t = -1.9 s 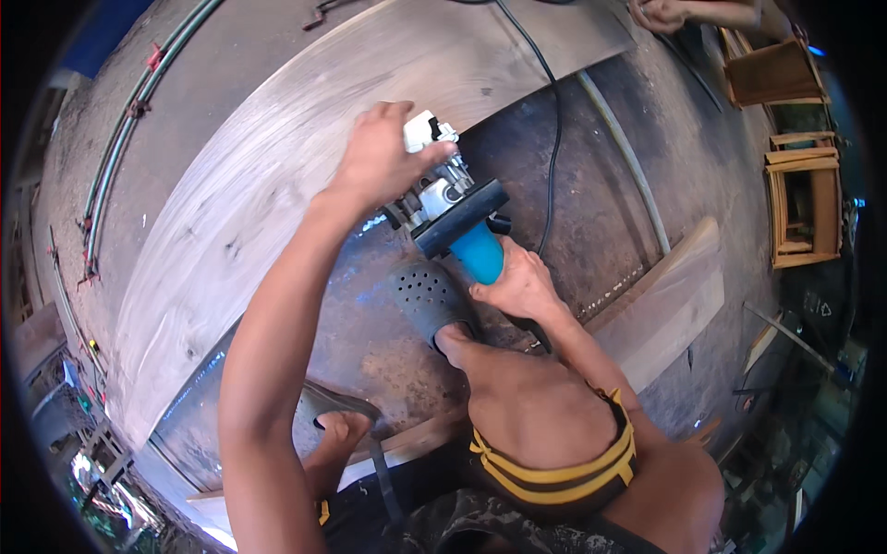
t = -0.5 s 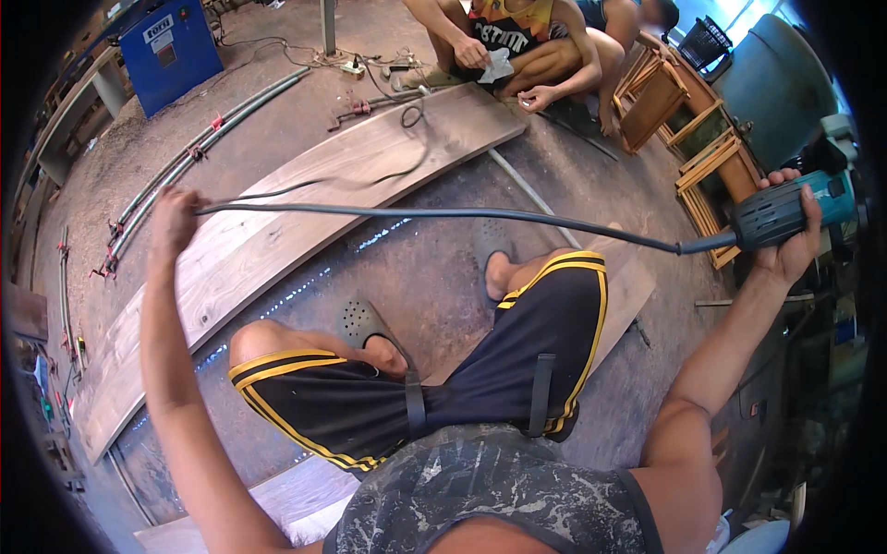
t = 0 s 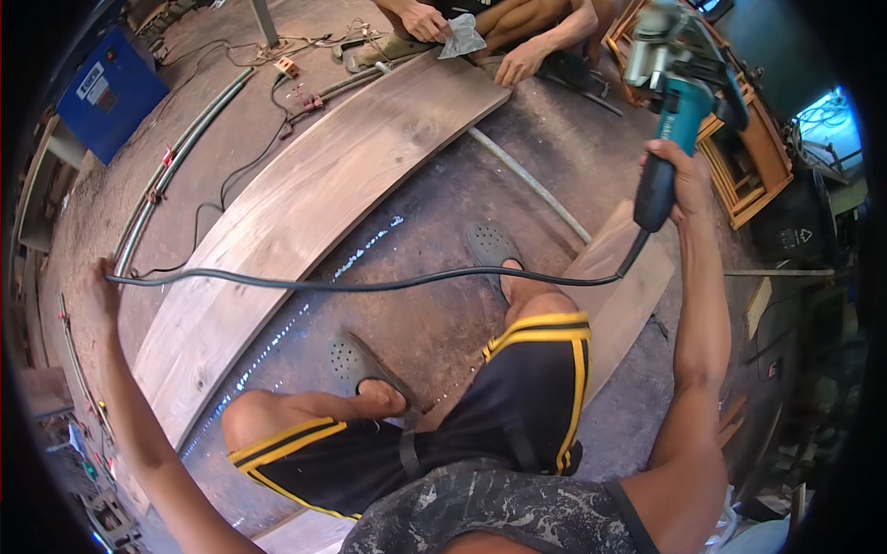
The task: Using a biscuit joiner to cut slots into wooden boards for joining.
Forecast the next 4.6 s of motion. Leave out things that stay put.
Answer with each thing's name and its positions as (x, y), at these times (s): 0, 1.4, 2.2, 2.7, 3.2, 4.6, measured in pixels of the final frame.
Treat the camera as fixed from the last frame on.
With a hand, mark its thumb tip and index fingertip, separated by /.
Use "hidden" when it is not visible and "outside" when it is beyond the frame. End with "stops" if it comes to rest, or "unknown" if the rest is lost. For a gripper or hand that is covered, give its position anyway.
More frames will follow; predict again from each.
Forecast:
teal biscuit joiner: (682, 100) (504, 135) (500, 134) (499, 140) (506, 145) (504, 137)
black power cord: (333, 287) (435, 223) stops
left hand: (110, 262)/(109, 267) (258, 350)/(241, 333) (310, 287)/(292, 272) (478, 148)/(450, 123) (478, 146)/(445, 118) (470, 145)/(446, 117)
right hand: (655, 143)/(650, 145) (526, 168)/(528, 154) (520, 168)/(524, 159) (520, 171)/(524, 161) (530, 174)/(529, 156) (540, 180)/(532, 145)

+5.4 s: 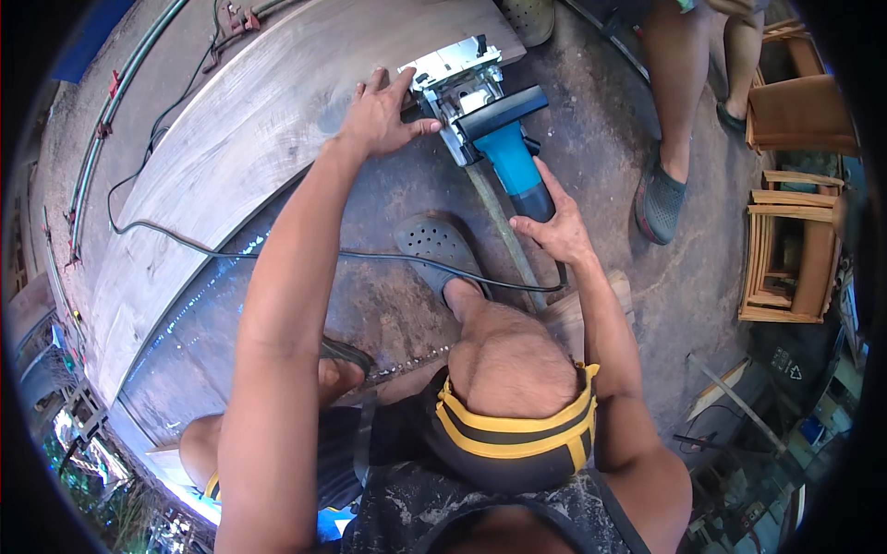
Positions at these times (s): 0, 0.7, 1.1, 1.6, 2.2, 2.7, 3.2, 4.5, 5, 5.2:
teal biscuit joiner: (493, 127) (496, 130) (518, 129) (530, 131) (520, 133) (500, 133) (500, 149) (502, 151) (491, 144) (489, 143)
left hand: (440, 130)/(409, 69) (430, 138)/(408, 67) (358, 170)/(346, 101) (362, 172)/(351, 101) (357, 176)/(346, 104) (357, 162)/(333, 109) (535, 232)/(527, 222) (558, 235)/(561, 218) (552, 243)/(554, 221) (549, 243)/(546, 214)
right hand: (513, 223)/(537, 158) (515, 221)/(535, 159) (531, 218)/(543, 188) (539, 217)/(553, 193) (534, 220)/(543, 191) (521, 224)/(534, 190) (520, 237)/(533, 204) (490, 178)/(526, 145) (486, 178)/(521, 141) (483, 178)/(519, 141)

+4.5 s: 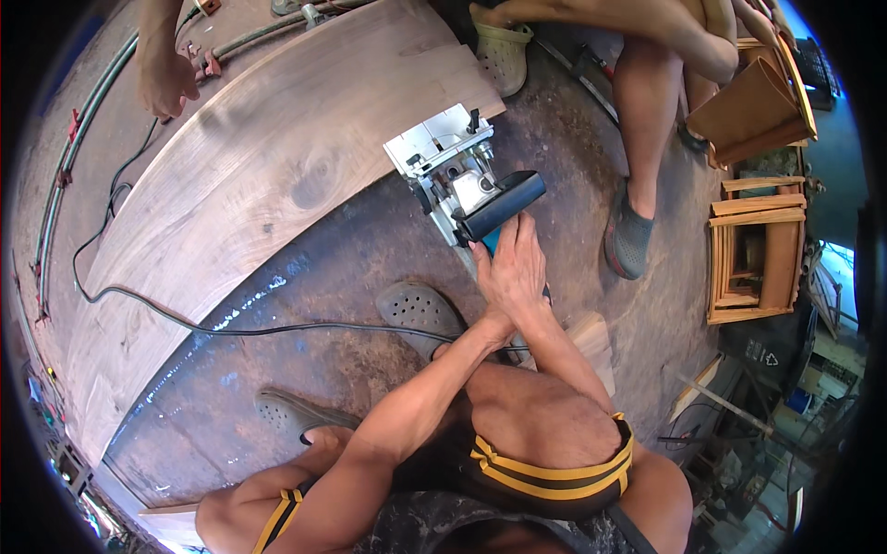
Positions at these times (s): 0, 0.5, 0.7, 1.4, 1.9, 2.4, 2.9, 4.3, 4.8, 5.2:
teal biscuit joiner: (485, 215) (474, 207) (472, 207) (469, 193) (483, 199) (481, 208) (475, 198) (480, 202) (477, 200) (476, 196)
left hand: (543, 294)/(543, 274) (536, 299)/(534, 275) (533, 300)/(526, 269) (528, 290)/(526, 270) (534, 286)/(534, 270) (433, 233)/(423, 221) (413, 153)/(404, 140) (415, 158)/(415, 144) stops
right hand: (476, 246)/(512, 211) (472, 246)/(507, 207) (470, 247)/(506, 207) (459, 231)/(498, 197) (496, 276)/(523, 231) (498, 282)/(518, 227) (488, 278)/(512, 219) (497, 283)/(513, 219) (501, 290)/(511, 231) (500, 287)/(511, 227)

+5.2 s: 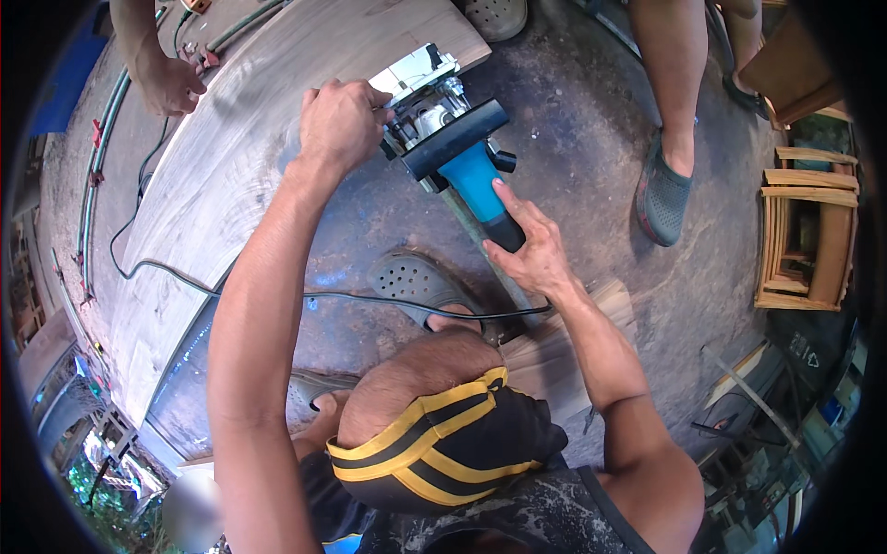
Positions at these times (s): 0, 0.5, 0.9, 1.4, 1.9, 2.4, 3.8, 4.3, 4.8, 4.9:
teal biscuit joiner: (456, 150) (449, 134) (463, 150) (478, 165) (347, 215) (204, 319) (241, 328) (236, 332) stops
black power cord: (319, 294) (319, 294) (319, 294) (259, 302) (214, 372) (177, 349) (201, 373) stops
left hand: (383, 114)/(385, 102) (387, 113)/(389, 106) (397, 115)/(387, 111) (321, 312)/(305, 290) (204, 377)/(193, 376) (171, 353)/(162, 338) (203, 309)/(201, 296) stops
right hand: (491, 247)/(499, 181) (485, 234)/(491, 166) (496, 239)/(515, 170) (507, 262)/(517, 229) (373, 337)/(390, 286) (238, 433)/(256, 414) (276, 387)/(289, 354) (275, 390)/(286, 359) (278, 396)/(277, 354) (278, 395)/(276, 352)

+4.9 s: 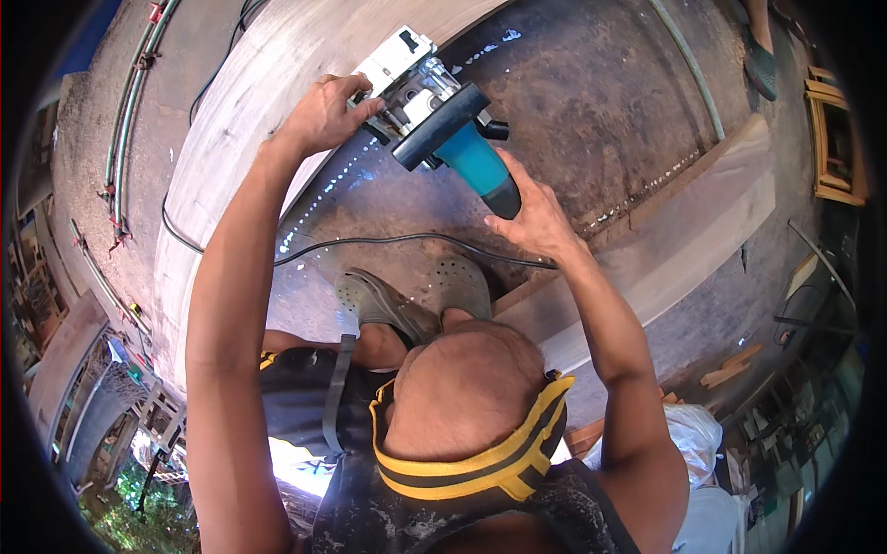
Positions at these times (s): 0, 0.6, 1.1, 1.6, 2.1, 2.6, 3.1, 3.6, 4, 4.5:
teal biscuit joiner: (446, 132) (448, 133) (435, 127) (425, 133) (441, 121) (429, 134) (357, 243) (333, 262) (307, 268) (304, 264)
black power cord: (326, 244) (326, 244) (326, 244) (326, 244) (326, 244) (239, 305) (268, 258) (251, 304) stops
left hand: (377, 103)/(363, 88) (377, 104)/(363, 86) (380, 109)/(365, 92) (386, 227)/(374, 214) (458, 153)/(466, 154) (200, 291)/(210, 300) (222, 243)/(222, 240) (208, 286)/(187, 289) (261, 263)/(254, 248) (255, 250)/(258, 239)
right hand: (495, 219)/(503, 148) (494, 216)/(500, 147) (485, 207)/(493, 142) (477, 219)/(499, 173) (487, 213)/(507, 168) (486, 248)/(501, 219) (405, 370)/(434, 344) (370, 328)/(377, 292) (355, 318)/(363, 282) (346, 318)/(358, 277)

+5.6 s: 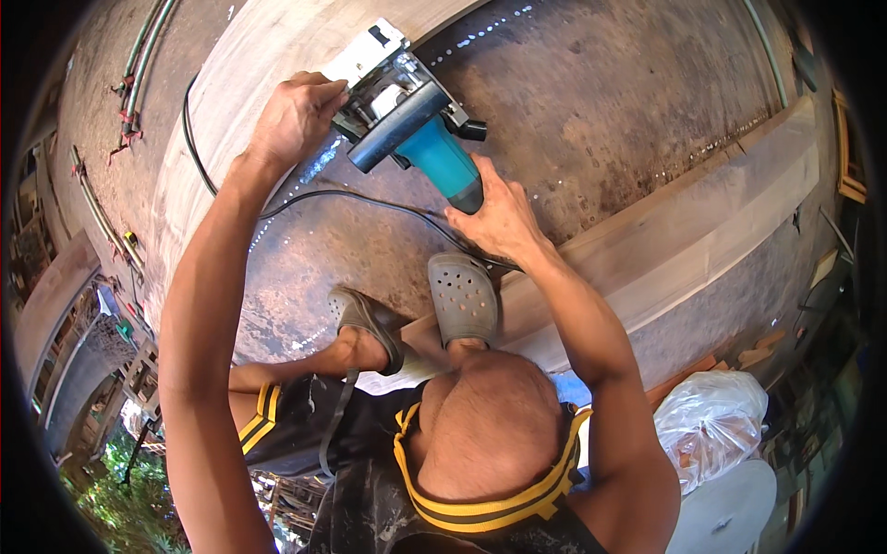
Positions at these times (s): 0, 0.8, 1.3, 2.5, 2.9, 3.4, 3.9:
teal biscuit joiner: (410, 132) (418, 131) (415, 113) (182, 103) hidden hidden hidden
left hand: (342, 96)/(345, 85) (336, 101)/(341, 97) (353, 94)/(344, 101) (292, 269)/(305, 265) (238, 405)/(282, 398) (142, 411)/(168, 423) (147, 444)/(171, 467)
right hand: (453, 211)/(471, 158) (457, 209)/(474, 156) (453, 195)/(477, 149) (403, 531)/(454, 495) unknown

